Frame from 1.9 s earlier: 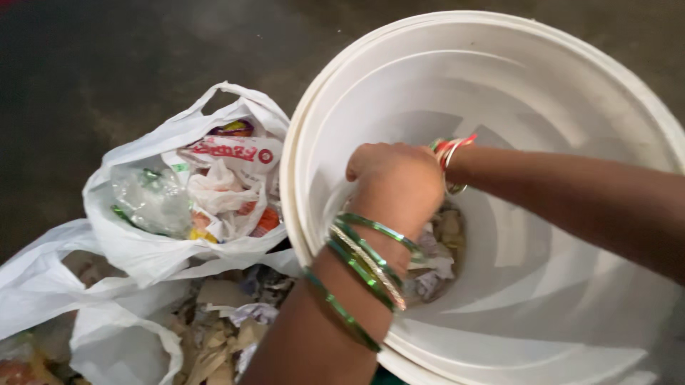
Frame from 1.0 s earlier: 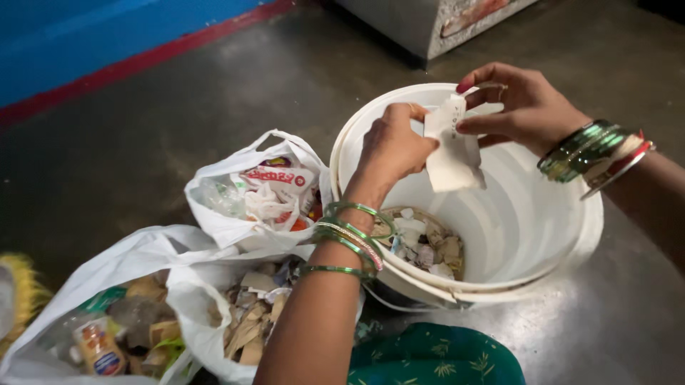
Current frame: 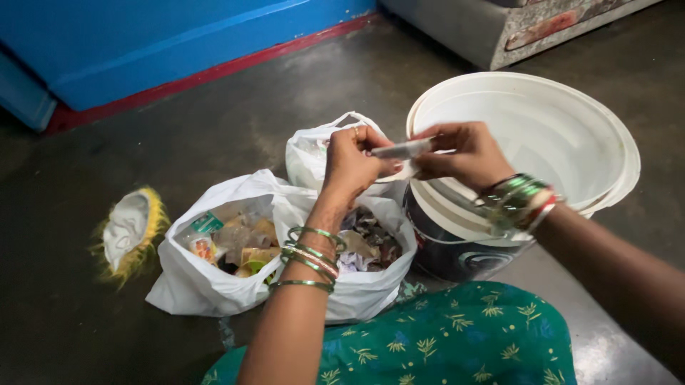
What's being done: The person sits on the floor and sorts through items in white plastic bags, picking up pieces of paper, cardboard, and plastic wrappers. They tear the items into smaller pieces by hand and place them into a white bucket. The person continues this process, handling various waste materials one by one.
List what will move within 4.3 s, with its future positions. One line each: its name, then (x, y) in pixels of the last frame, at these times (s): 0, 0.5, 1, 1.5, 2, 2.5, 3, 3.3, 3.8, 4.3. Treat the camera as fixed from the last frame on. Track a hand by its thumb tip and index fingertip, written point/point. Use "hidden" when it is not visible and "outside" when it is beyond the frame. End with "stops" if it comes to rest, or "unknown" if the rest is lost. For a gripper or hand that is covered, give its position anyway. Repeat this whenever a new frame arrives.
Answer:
off-white paper piece: (400, 150) (350, 185) (340, 218) (336, 228) stops
left hand: (401, 164)/(392, 149) (354, 197)/(358, 185) (336, 210)/(332, 200) (359, 186)/(355, 179) (463, 133)/(464, 127) (499, 193)/(482, 182) (478, 193)/(479, 191) (476, 201)/(472, 198) (482, 197)/(470, 188) (503, 127)/(489, 114)
right hand: (421, 161)/(411, 139) (364, 192)/(359, 180) (352, 226)/(346, 214) (353, 227)/(346, 213) (470, 144)/(461, 143) (505, 197)/(485, 187) (482, 214)/(477, 209) (442, 192)/(441, 194) (450, 194)/(445, 194) (505, 125)/(496, 125)

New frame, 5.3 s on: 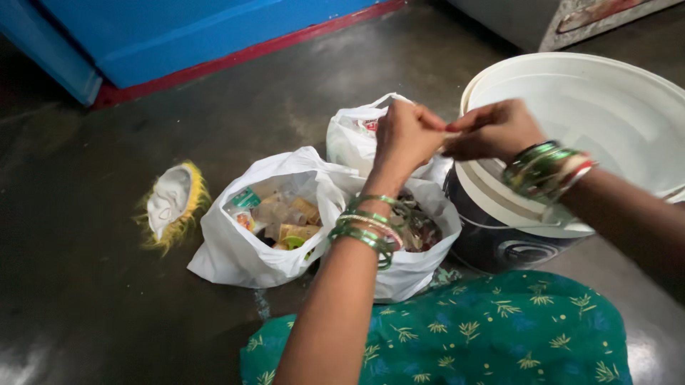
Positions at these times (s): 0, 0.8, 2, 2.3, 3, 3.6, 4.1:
left hand: (451, 136)/(437, 132) (520, 91)/(507, 79) (516, 176)/(517, 175) (511, 193)/(512, 184) (530, 148)/(529, 142) (410, 133)/(399, 109) (294, 198)/(282, 196)
right hand: (454, 140)/(453, 133) (504, 89)/(500, 80) (520, 179)/(509, 179) (505, 198)/(493, 198) (515, 164)/(501, 159) (400, 128)/(391, 131) (286, 198)/(282, 194)

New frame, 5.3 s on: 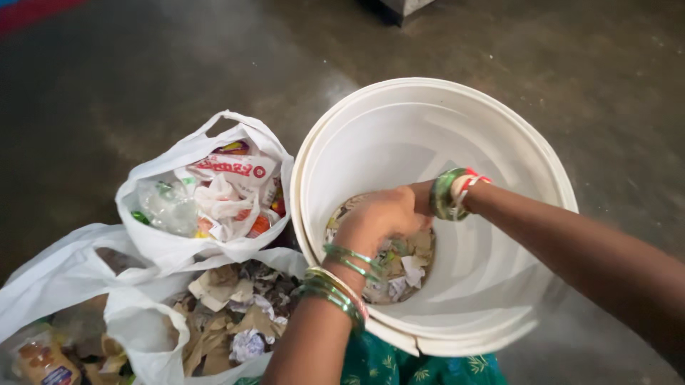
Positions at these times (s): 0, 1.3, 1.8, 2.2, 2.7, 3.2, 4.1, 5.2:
clear plastic container with yellow and green parts: hidden (438, 170) (228, 207) (74, 312) (96, 326) (118, 338) stops
crumpled white printed paper: hidden (415, 166) (194, 205) (26, 320) (82, 235) (374, 172) hidden hidden
orange and green plastic cap: hidden hidden hidden hidden hidden (393, 267) hidden (396, 171)
left hand: (427, 223)/(407, 216) (405, 163)/(406, 142) (189, 211)/(175, 180) (1, 310)/outside (66, 242)/(41, 237) (383, 185)/(371, 150) (399, 183)/(396, 174) (398, 190)/(386, 156)
right hand: (417, 218)/(405, 216) (450, 151)/(441, 130) (238, 192)/(235, 170) (94, 288)/(100, 270) (127, 240)/(115, 209) (389, 166)/(377, 158) (395, 244)/(389, 236) (427, 151)/(403, 153)

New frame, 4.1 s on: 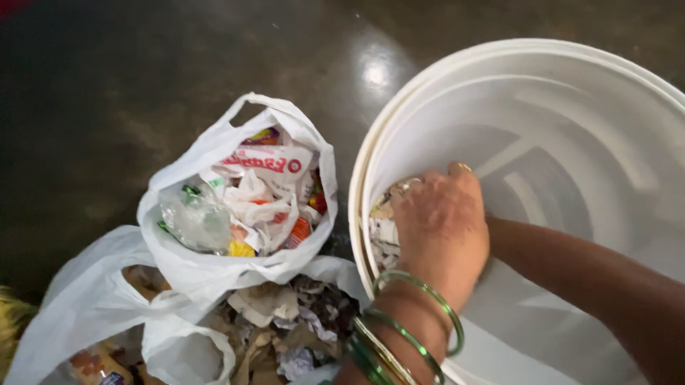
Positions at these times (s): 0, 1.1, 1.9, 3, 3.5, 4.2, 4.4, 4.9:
orange and green plastic cap: hidden (480, 215) outside hidden hidden hidden hidden hidden
left hand: (461, 204)/(457, 192) (482, 240)/(461, 187) (82, 380)/(79, 353) (489, 225)/(457, 190) (465, 240)/(442, 216) (435, 220)/(432, 217) (457, 218)/(436, 214) (496, 182)/(476, 145)
right hand: (438, 254)/(430, 242) (517, 178)/(475, 174) (134, 347)/(127, 316) (461, 204)/(433, 194) (454, 243)/(442, 220) (442, 264)/(432, 256) (445, 254)/(435, 248) (503, 201)/(480, 182)

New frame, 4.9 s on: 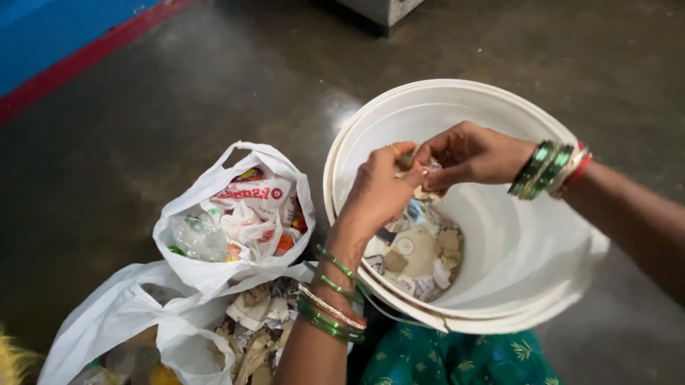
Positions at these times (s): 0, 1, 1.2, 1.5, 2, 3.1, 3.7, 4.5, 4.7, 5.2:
small wad of brown and white paper: (417, 166) (426, 172) (432, 174) (422, 160) (426, 165) (221, 325) hidden hidden hidden hidden
left hand: (422, 173)/(409, 151) (420, 172)/(421, 164) (438, 174)/(427, 167) (412, 162)/(402, 141) (430, 180)/(418, 165) (197, 307)/(193, 293) (399, 189)/(380, 173) (411, 186)/(383, 166) (412, 188)/(384, 168) (397, 153)/(368, 140)
right hand: (428, 185)/(412, 174) (447, 155)/(435, 140) (444, 161)/(436, 142) (442, 162)/(425, 144) (440, 167)/(436, 150) (226, 337)/(211, 319) (395, 198)/(384, 195) (398, 236)/(390, 229) (395, 235)/(388, 229) (405, 183)/(396, 175)

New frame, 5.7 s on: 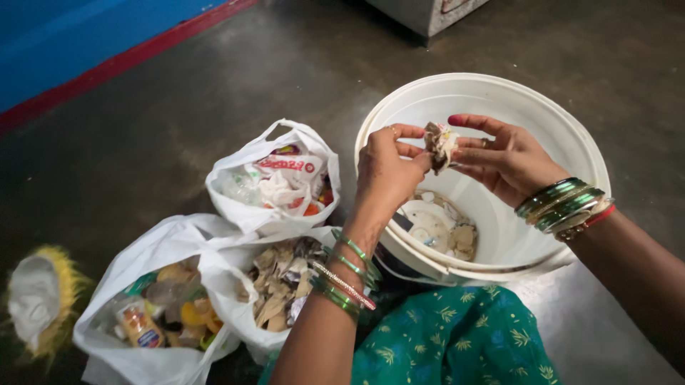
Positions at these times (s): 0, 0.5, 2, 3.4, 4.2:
clump of cardboard and paper scraps: (440, 147) (412, 163) hidden hidden hidden
left hand: (433, 154)/(422, 134) (408, 169)/(397, 147) (447, 158)/(433, 156) (447, 180)/(426, 169) (434, 134)/(428, 128)
right hand: (463, 148)/(451, 121) (425, 148)/(415, 151) (438, 168)/(421, 165) (443, 224)/(437, 224) (460, 138)/(450, 119)

